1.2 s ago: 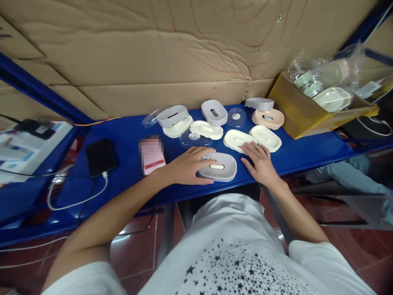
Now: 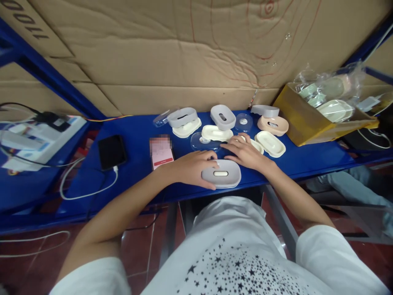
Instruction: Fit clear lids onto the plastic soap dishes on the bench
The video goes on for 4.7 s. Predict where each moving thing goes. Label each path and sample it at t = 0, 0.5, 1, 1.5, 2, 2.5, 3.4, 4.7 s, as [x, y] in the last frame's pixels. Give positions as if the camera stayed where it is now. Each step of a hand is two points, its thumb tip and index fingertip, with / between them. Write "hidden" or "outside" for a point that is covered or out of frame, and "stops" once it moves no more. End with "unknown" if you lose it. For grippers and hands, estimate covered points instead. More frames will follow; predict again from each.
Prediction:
grey slotted soap dish: [221, 174] [200, 165] [215, 158] [216, 164] [213, 164] [216, 166] [193, 144] [189, 138]
clear plastic lid: [206, 142] [220, 147] [241, 161] [216, 160] [214, 160] [216, 162] [192, 140] [189, 134]
cream soap dish base: [251, 145] [251, 145] [251, 145] [251, 145] [251, 145] [251, 145] [252, 153] [220, 166]
grey slotted soap dish: [223, 116] [223, 116] [223, 116] [223, 116] [223, 116] [223, 116] [223, 116] [219, 158]
left hand: [215, 189]/[218, 171] [190, 177]/[192, 164] [207, 171]/[210, 143] [211, 177]/[221, 150] [210, 178]/[220, 151] [211, 180]/[222, 153] [186, 156]/[190, 133] [215, 171]/[221, 154]
right hand: [225, 156]/[220, 147] [223, 161]/[218, 148] [245, 171]/[240, 157] [226, 175]/[214, 166] [223, 176]/[210, 166] [222, 180]/[210, 169] [250, 167]/[244, 160] [233, 172]/[223, 164]

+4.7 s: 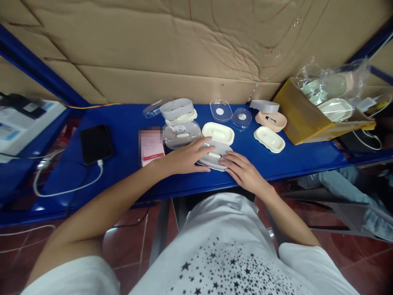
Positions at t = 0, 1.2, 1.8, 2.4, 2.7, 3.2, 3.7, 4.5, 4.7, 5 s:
grey slotted soap dish: [215, 155] [219, 157] [218, 158] [215, 145] [214, 137] stops
clear plastic lid: [220, 111] [223, 150] [218, 153] [215, 142] [214, 133] stops
cream soap dish base: [218, 134] [218, 134] [218, 134] [248, 150] [225, 173] [223, 170] [219, 172] hidden hidden hidden
peach slotted soap dish: [271, 120] [271, 120] [271, 120] [271, 120] [271, 120] [273, 122] [229, 163] [225, 161] [223, 162] [222, 160]
left hand: [210, 168]/[217, 150] [211, 169]/[222, 145] [212, 167]/[220, 144] [209, 154]/[213, 140] [214, 170]/[218, 159] [213, 182]/[220, 160] [213, 177]/[225, 152] [215, 178]/[223, 158] [213, 176]/[221, 158] [210, 173]/[220, 157]
right hand: [228, 170]/[219, 161] [239, 158]/[238, 144] [228, 170]/[221, 154] [253, 167]/[246, 157] [255, 164]/[256, 145] [276, 128]/[273, 126] [246, 177]/[236, 169] [252, 143]/[244, 138] [266, 125]/[269, 116] [261, 129]/[268, 119]

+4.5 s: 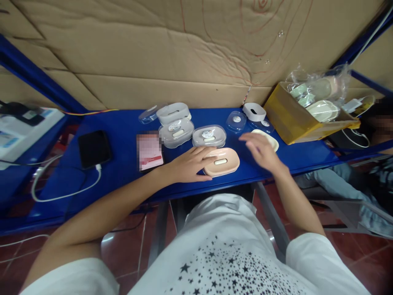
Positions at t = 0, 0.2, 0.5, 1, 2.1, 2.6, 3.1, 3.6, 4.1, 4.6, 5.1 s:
grey slotted soap dish: [209, 138] [209, 138] [209, 138] [209, 138] [209, 138] [213, 124] [210, 113] stops
clear plastic lid: [209, 134] [209, 134] [209, 134] [209, 134] [209, 134] [213, 120] [210, 109] stops
peach slotted soap dish: [220, 162] [218, 162] [217, 161] [217, 161] [217, 165] [214, 143] [211, 132] stops
clear plastic lid: [263, 125] [263, 125] [259, 124] [258, 125] [217, 162] [216, 139] [212, 129] stops
cream soap dish base: [265, 140] [265, 140] [265, 140] [265, 140] [265, 140] [265, 140] [256, 154] [281, 149] [277, 148] stops
clear plastic lid: [236, 121] [236, 121] [236, 121] [236, 121] [236, 121] [236, 121] [237, 132] [237, 135] [237, 135] hidden hidden
left hand: [211, 179]/[219, 159] [210, 177]/[217, 160] [207, 174]/[216, 158] [207, 173]/[216, 158] [207, 176]/[216, 151] [209, 168]/[215, 154] [208, 163]/[214, 147] [209, 166]/[216, 154] [208, 172]/[221, 163] [205, 163]/[216, 162] [204, 164]/[209, 164]
right hand: [246, 144]/[238, 140] [260, 126]/[262, 118] [255, 130]/[261, 121] [252, 130]/[261, 120] [226, 179]/[220, 159] [222, 156]/[217, 136] [238, 144]/[235, 138] [253, 139]/[250, 131] [254, 152]/[249, 146] [223, 192]/[212, 189] [232, 196]/[229, 192]

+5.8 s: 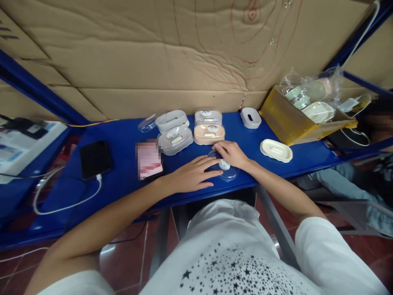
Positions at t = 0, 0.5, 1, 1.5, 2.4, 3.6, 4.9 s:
cream soap dish base: [276, 151] [276, 151] [271, 149] [266, 148] [266, 148] [213, 169] [216, 171]
grey slotted soap dish: [251, 117] [245, 125] [242, 144] [239, 144] [272, 146] [216, 160] [217, 164]
clear plastic lid: [223, 166] [203, 161] [204, 162] [205, 160] [206, 160] [217, 156] [217, 161]
left hand: [213, 184]/[222, 174] [207, 178]/[202, 164] [204, 173]/[203, 164] [203, 172]/[205, 161] [204, 172]/[206, 160] [207, 181]/[215, 148] [205, 177]/[215, 154]
right hand: [216, 144]/[214, 151] [239, 132]/[240, 127] unknown

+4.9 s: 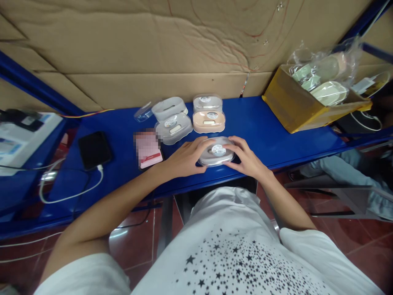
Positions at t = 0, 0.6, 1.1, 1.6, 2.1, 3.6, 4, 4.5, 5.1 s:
grey slotted soap dish: [174, 129] [174, 129] [174, 129] [174, 129] [174, 129] [225, 123] [231, 126] stops
clear plastic lid: [173, 124] [173, 124] [173, 124] [173, 124] [173, 124] [225, 119] [231, 122] stops
grey slotted soap dish: [217, 152] [216, 152] [217, 150] [216, 150] [242, 136] [269, 120] stops
clear plastic lid: [217, 150] [216, 154] [217, 147] [216, 148] [244, 132] [270, 117] stops
grey slotted soap dish: [169, 108] [169, 108] [169, 108] [169, 108] [169, 108] [190, 126] [191, 137] stops
clear plastic lid: [144, 111] [144, 111] [144, 111] [144, 111] [144, 111] [144, 111] [151, 113] [160, 114] [193, 132]
left hand: [205, 166]/[215, 142] [207, 168]/[213, 145] [210, 164]/[212, 137] [209, 164]/[211, 140] [198, 139]/[198, 123] [190, 139]/[191, 134] [164, 121]/[155, 107] [167, 122]/[160, 112] [192, 148]/[190, 129]
right hand: [225, 163]/[221, 147] [223, 166]/[219, 152] [225, 163]/[223, 141] [224, 164]/[222, 144] [247, 147]/[247, 127] [208, 137]/[203, 124] [203, 148]/[194, 142] [202, 150]/[194, 142] [207, 143]/[197, 134]

